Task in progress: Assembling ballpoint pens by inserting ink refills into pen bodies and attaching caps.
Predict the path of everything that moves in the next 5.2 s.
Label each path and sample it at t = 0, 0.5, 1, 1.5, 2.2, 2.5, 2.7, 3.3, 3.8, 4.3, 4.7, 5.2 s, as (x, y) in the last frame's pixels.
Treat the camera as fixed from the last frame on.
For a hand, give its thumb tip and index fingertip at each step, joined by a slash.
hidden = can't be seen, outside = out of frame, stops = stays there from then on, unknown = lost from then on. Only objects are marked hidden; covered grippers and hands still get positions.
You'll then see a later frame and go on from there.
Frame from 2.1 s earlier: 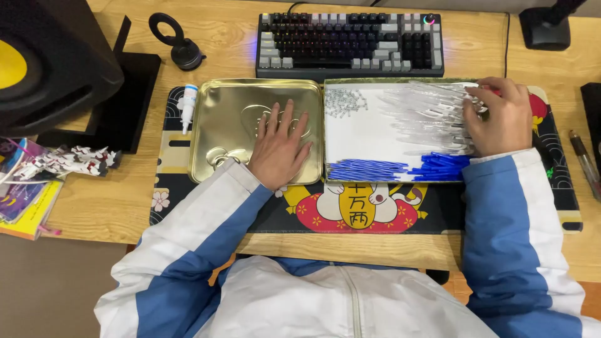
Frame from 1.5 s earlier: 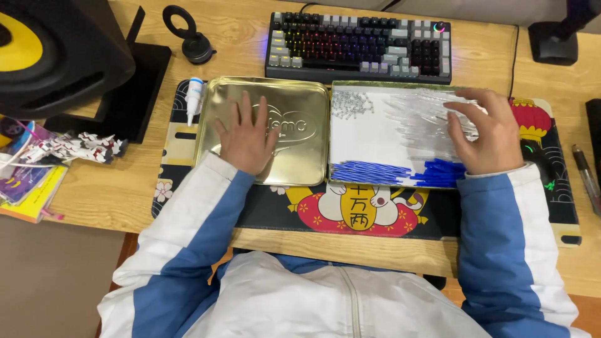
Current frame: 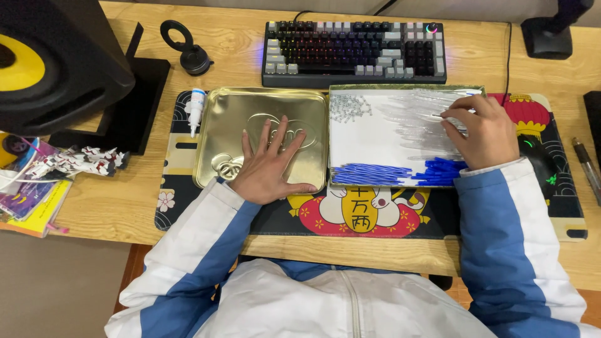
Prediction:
clear pen body with white clip: (441, 116) (411, 116) (348, 136) (335, 134) (331, 133) stops
left hand: (315, 190)/(304, 131) (302, 147)/(301, 116) (318, 146)/(333, 131) (316, 144)/(324, 135) stops
right hand: (443, 121)/(447, 114) (427, 124)/(429, 117) (370, 144)/(367, 132) (355, 137)/(350, 127) (360, 128)/(354, 118) (357, 133)/(356, 127) (354, 135)/(352, 128) (348, 141)/(345, 135) (350, 137)/(347, 132) (358, 135)/(354, 131) (375, 139)/(370, 129) (363, 139)/(356, 130)

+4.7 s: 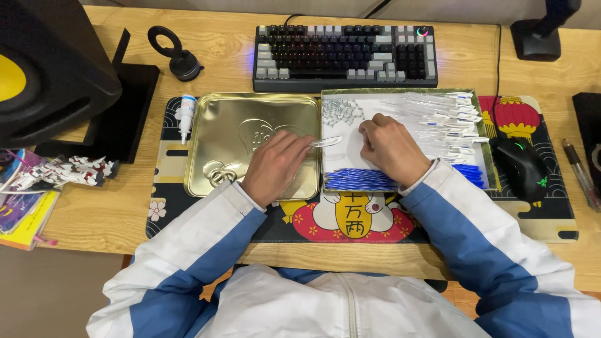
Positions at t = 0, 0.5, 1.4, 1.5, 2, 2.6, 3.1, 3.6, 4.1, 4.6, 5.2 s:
thin blue ink refill: hidden hidden hidden hidden hidden hidden hidden (354, 174) (361, 155) hidden hidden
left hand: (307, 149)/(313, 143) (305, 148)/(313, 141) (309, 152)/(319, 141) (309, 151)/(320, 142) (310, 152)/(320, 142) (310, 152)/(322, 142) (311, 153)/(321, 145) (311, 153)/(321, 143) (310, 153)/(326, 138) (301, 152)/(331, 130) (303, 156)/(336, 138)
right hand: (368, 142)/(363, 132) (356, 143)/(349, 134) (348, 129)/(349, 131) (347, 128)/(348, 131) (348, 129)/(347, 128) (344, 134)/(344, 131) (351, 178)/(349, 164) (347, 177)/(345, 177) (353, 156)/(339, 154) (363, 140)/(343, 136) (358, 141)/(341, 136)

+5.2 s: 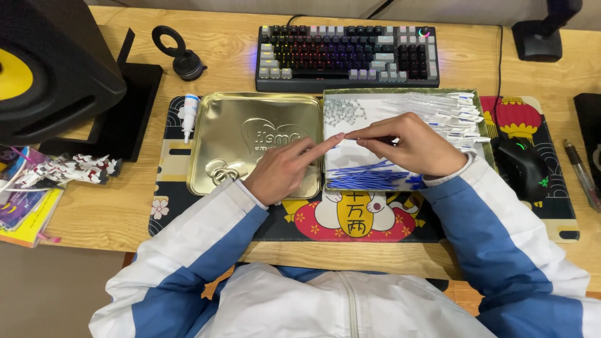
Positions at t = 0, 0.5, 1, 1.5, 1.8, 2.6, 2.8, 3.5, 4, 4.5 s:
clear pen body with white clip: (334, 144) (340, 148) (337, 153) (329, 150) (328, 152) (333, 156) (335, 157) (343, 167) stops
blue pen cap: hidden hidden hidden hidden (439, 167) (437, 158) (419, 152) (382, 172) stops
left hand: (305, 154)/(339, 137) (310, 156)/(343, 141) (311, 161)/(340, 144) (317, 162)/(324, 147) (319, 161)/(327, 149) (322, 166)/(332, 152) (318, 161)/(337, 147) (322, 167)/(344, 158) stops
right hand: (361, 139)/(344, 135) (360, 146)/(344, 140) (356, 143)/(342, 122) (425, 150)/(422, 145) (429, 175)/(424, 163) (429, 151)/(427, 145) (399, 155)/(396, 150) (366, 176)/(362, 171) (367, 172)/(366, 168) (365, 171)/(363, 168)

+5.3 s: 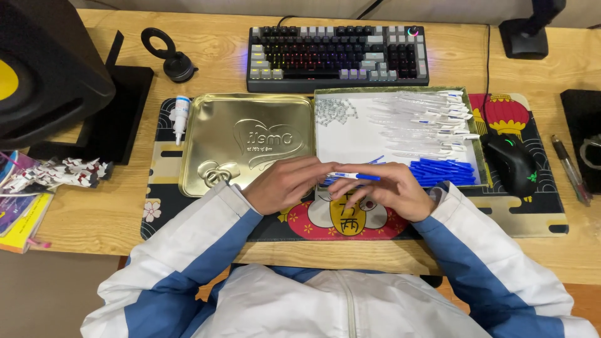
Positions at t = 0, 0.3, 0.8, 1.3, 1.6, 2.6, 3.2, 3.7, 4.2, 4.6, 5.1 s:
clear pen body with white clip: (340, 175) (340, 178) (341, 166) (305, 121) (284, 122) (307, 114) stops
blue pen cap: (368, 177) (366, 183) (357, 166) (318, 108) (289, 111) (306, 103) stops
clear pen body with white clip: hidden hidden hidden hidden hidden hidden hidden hidden (411, 125) (397, 111) (353, 159)
left hand: (318, 176)/(339, 166) (319, 178)/(340, 169) (316, 173)/(341, 154) (292, 146)/(301, 113) (283, 140)/(278, 131) (305, 147)/(305, 138) (302, 150)/(304, 124) (302, 147)/(306, 124) (303, 144)/(307, 122) (307, 136)/(319, 120) (331, 160)/(344, 151)
right hand: (371, 196)/(335, 168) (376, 183)/(332, 172) (362, 171)/(338, 158) (367, 162)/(345, 154) (368, 161)/(351, 154) (378, 148)/(370, 145) (407, 141)/(410, 132) (414, 137)/(416, 128) (416, 133)/(417, 129) (411, 124)/(408, 119) (362, 162)/(356, 156)

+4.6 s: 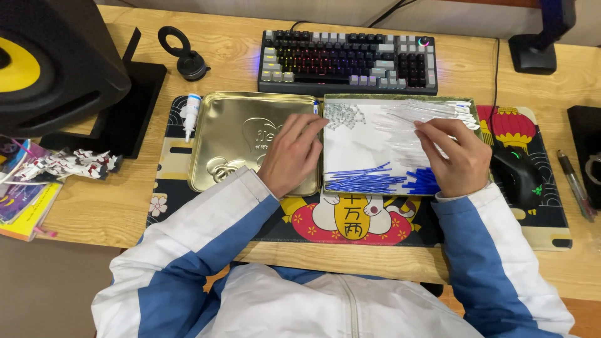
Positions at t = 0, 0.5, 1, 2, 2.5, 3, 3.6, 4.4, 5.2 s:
clear pen body with white clip: (406, 117) (361, 163) (367, 143) (364, 135) (363, 135) stops
small metal spring: hidden hidden hidden hidden hidden (355, 112) (383, 118) (392, 120) hidden
left hand: (316, 138)/(328, 123) (339, 163)/(352, 155) (331, 153)/(343, 141) (328, 145)/(339, 134) (327, 146)/(338, 135) (326, 145)/(335, 134) stops
right hand: (419, 131)/(416, 126) (369, 166)/(364, 160) (373, 179)/(369, 168) (356, 141)/(345, 128) (359, 132)/(348, 117) (362, 120)/(355, 114) (384, 115)/(378, 105) (405, 120)/(396, 118) (393, 129)/(386, 122)

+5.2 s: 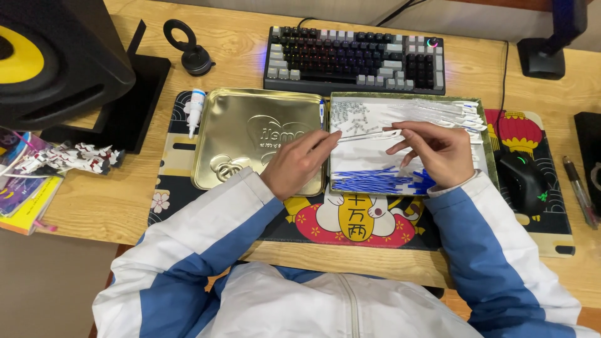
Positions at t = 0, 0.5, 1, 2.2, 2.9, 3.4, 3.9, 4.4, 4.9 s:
clear pen body with white clip: (368, 136) (363, 135) (365, 135) (360, 127) (361, 133) (362, 132) (365, 138) (365, 144) (366, 150)
thin blue ink refill: hidden hidden (370, 176) (414, 129) (389, 129) (386, 130) (384, 138) (380, 144) (377, 151)
right hand: (404, 132)/(397, 124) (363, 176)/(360, 167) (362, 178)/(362, 172) (410, 128)/(401, 133) (411, 127)/(402, 129) (404, 129)/(398, 127) (405, 142)/(394, 130) (403, 147)/(391, 138) (401, 159)/(390, 151)

